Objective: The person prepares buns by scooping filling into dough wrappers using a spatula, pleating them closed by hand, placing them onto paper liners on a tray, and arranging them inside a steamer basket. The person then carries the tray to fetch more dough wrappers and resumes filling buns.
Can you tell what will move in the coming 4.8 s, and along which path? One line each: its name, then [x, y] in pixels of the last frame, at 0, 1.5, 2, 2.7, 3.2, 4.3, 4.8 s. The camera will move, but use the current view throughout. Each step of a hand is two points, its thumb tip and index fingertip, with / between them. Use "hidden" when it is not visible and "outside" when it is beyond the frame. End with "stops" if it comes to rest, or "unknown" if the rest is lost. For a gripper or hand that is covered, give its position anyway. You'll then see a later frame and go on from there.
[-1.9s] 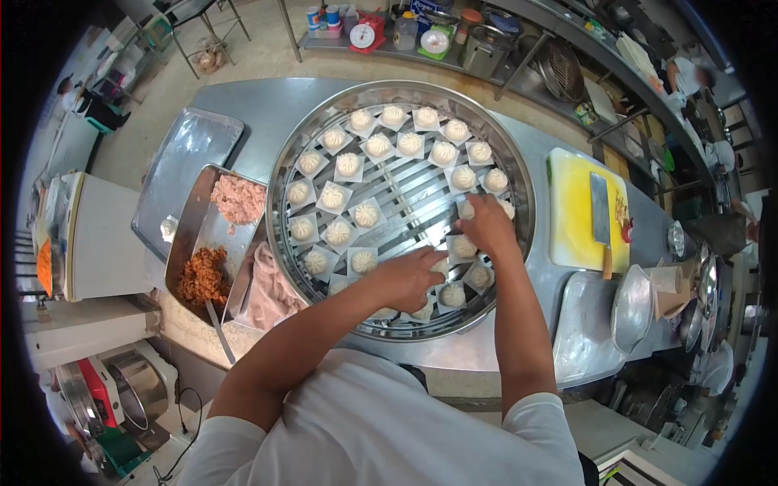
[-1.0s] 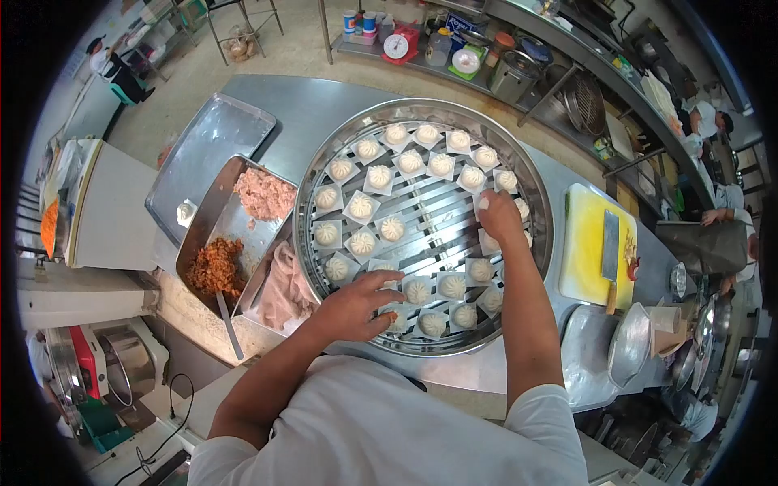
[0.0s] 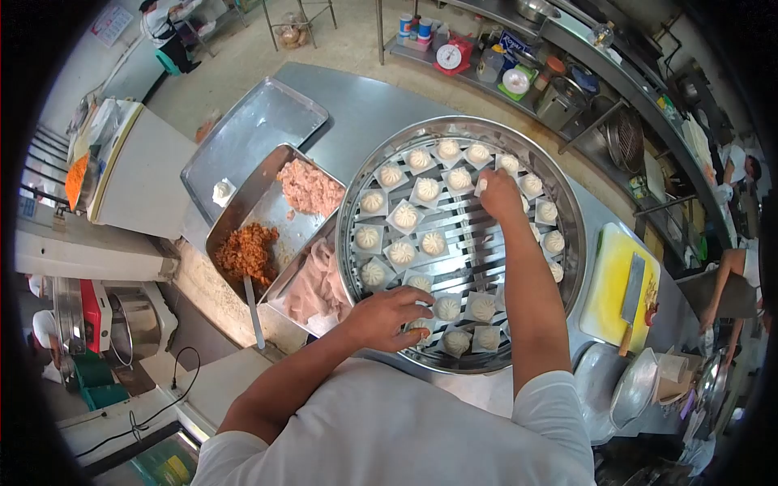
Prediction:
left hand: [421, 330]/[428, 314] [166, 346]/[175, 333] [144, 286]/[152, 283] [111, 243]/[120, 238] [81, 278]/[87, 268] [79, 370]/[83, 365] [68, 401]/[61, 386]
right hand: [485, 188]/[481, 171] [301, 293]/[294, 286] [182, 285]/[196, 280] [124, 244]/[129, 243] [87, 271]/[91, 271] [76, 349]/[76, 350] unknown

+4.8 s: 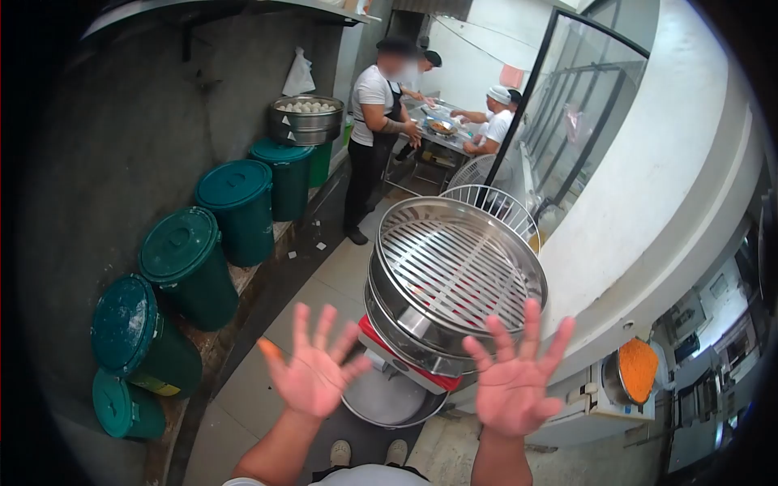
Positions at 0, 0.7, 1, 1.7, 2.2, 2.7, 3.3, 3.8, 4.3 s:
left hand: [259, 338]/[310, 301] [358, 394]/[408, 419] [440, 435]/[434, 368] [457, 446]/[478, 441] [356, 433]/[412, 444] [445, 411]/[481, 435] outside unknown
right hand: [549, 402]/[558, 311] [564, 444]/[555, 381] [444, 475]/[435, 443] [570, 438]/[548, 413] [426, 465]/[419, 456] [497, 476]/[487, 481] outside unknown

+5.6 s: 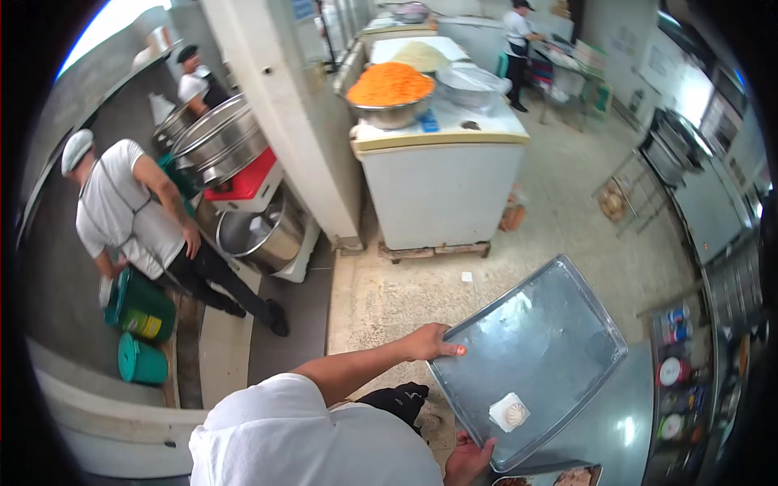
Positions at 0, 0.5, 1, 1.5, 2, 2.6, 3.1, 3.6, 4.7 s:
rectangular metal baking tray: [532, 358] [449, 252] [288, 197] [189, 182] [173, 160] [185, 120] [187, 89] [204, 83] [174, 104]
pleated white bun: [514, 414] [461, 336] [312, 243] [225, 225] [190, 176] [199, 138] [209, 93] [222, 78] [189, 92]
stack of square paper liners: [502, 412] [446, 340] [307, 254] [223, 236] [190, 186] [197, 147] [209, 100] [222, 83] [190, 96]
left hand: [464, 351]/[452, 342] [334, 291]/[341, 287] [221, 252]/[228, 259] [142, 255]/[165, 251] [140, 247]/[161, 233] [154, 159]/[169, 154] [178, 114]/[184, 113] [191, 103]/[196, 102] [168, 125]/[174, 122]
right hand: [497, 437]/[486, 422] [473, 404]/[472, 366] [351, 271]/[349, 255] [257, 202]/[250, 190] [209, 153]/[205, 151] [219, 119]/[218, 121] [255, 141]/[253, 150] [285, 211]/[291, 219] [214, 189]/[220, 196]

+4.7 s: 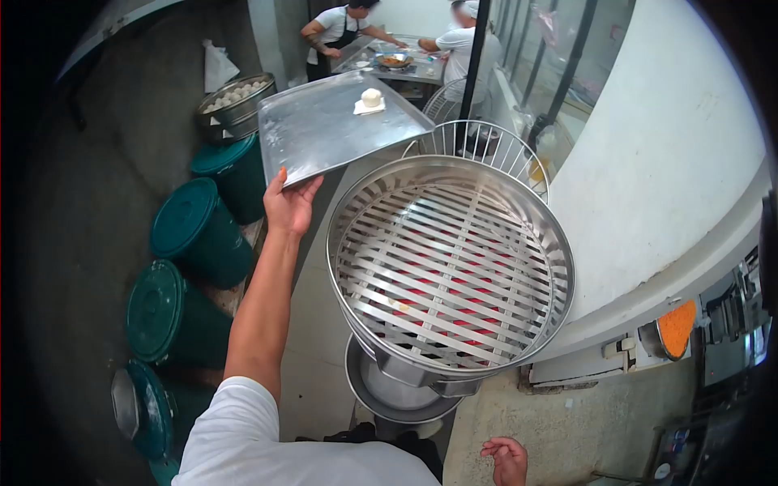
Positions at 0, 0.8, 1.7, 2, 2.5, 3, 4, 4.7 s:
rectangular metal baking tray: [338, 124] [304, 115] [288, 95] [295, 93] [303, 85] [297, 80] [302, 82] [297, 76]
pleated white bun: [371, 97] [331, 93] [310, 78] [315, 79] [320, 73] [314, 68] [319, 69] [316, 61]
stack of square paper liners: [366, 108] [327, 101] [307, 85] [312, 85] [318, 78] [311, 73] [316, 74] [314, 67]
left hand: [282, 164]/[296, 156] [261, 150]/[273, 144] [254, 124]/[264, 121] [262, 120]/[272, 118] [275, 109]/[284, 108] [272, 105]/[280, 103] [273, 109]/[280, 106] [258, 106]/[268, 101]
right hand: [503, 445]/[492, 439] [381, 412]/[370, 372] [280, 267]/[285, 247] [280, 231]/[286, 217] [259, 168]/[272, 168] [256, 160]/[268, 163] [266, 153]/[274, 164] [269, 157]/[277, 169]

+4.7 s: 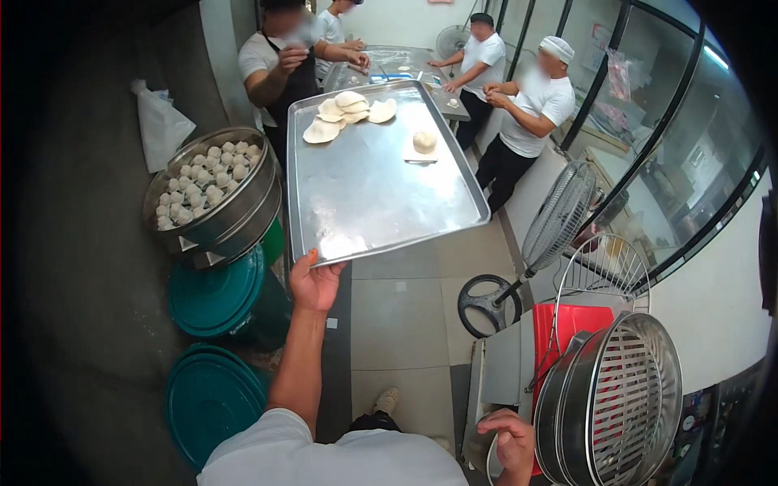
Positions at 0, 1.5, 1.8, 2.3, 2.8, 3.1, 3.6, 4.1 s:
rectangular metal baking tray: [379, 173] outside outside [679, 482] [692, 463] [691, 463] [685, 461] [681, 464]
pleated white bun: [424, 142] outside outside outside [682, 463] [685, 464] [687, 472] hidden
stack of square paper liners: [419, 156] outside hidden hidden [678, 485] [676, 482] [674, 477] [666, 485]
pile of round dough wrappers: [346, 113] hidden hidden hidden hidden hidden [704, 450] [700, 453]
square paper liner: hidden outside outside outside [683, 465] [680, 465] [676, 466] [668, 470]
square paper liner: hidden outside outside [666, 485] [685, 458] [687, 461] [689, 468] [673, 478]
left hand: [309, 249]/[320, 228] outside outside [666, 481]/[664, 482] [688, 453]/[684, 456] [685, 455]/[682, 458] [680, 454]/[677, 457] [678, 458]/[670, 459]

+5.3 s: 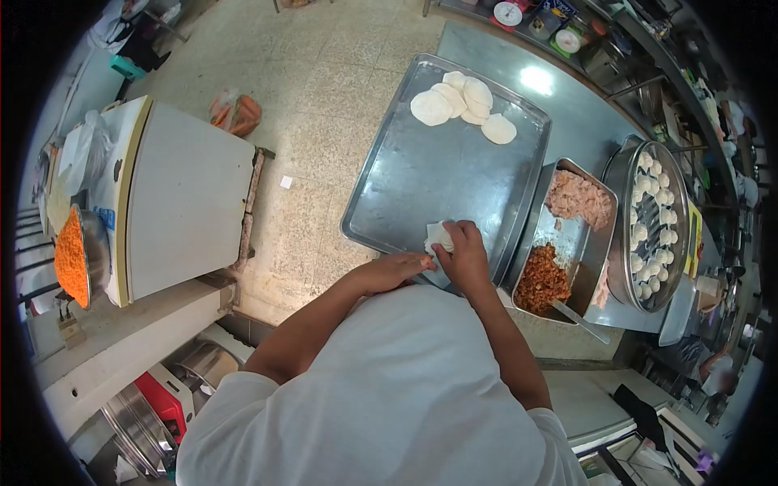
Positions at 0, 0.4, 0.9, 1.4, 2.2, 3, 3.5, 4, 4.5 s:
pleated white bun: hidden [473, 238] [450, 239] [448, 240] [450, 239] [454, 239] [456, 240] [449, 222] [456, 229]
stack of square paper liners: [438, 236] [445, 235] [440, 232] [439, 234] [440, 237] [462, 233] [483, 228] stops
square paper liner: [438, 270] [447, 257] [435, 245] [435, 248] [435, 249] [460, 235] [468, 253] [471, 230] [465, 235]
left hand: [430, 259]/[433, 266] [428, 243]/[436, 251] [402, 240]/[412, 260] [368, 240]/[394, 263] [362, 242]/[401, 268] [412, 147]/[459, 165] [451, 273]/[450, 261] [456, 252]/[460, 233] [448, 265]/[458, 246]
right hand: [437, 243]/[446, 222] [462, 239]/[473, 220] [446, 248]/[445, 223] [450, 249]/[454, 226] [451, 251]/[459, 223] [464, 226]/[460, 217] [485, 229]/[491, 228] [476, 228]/[482, 228] [476, 234]/[478, 223]

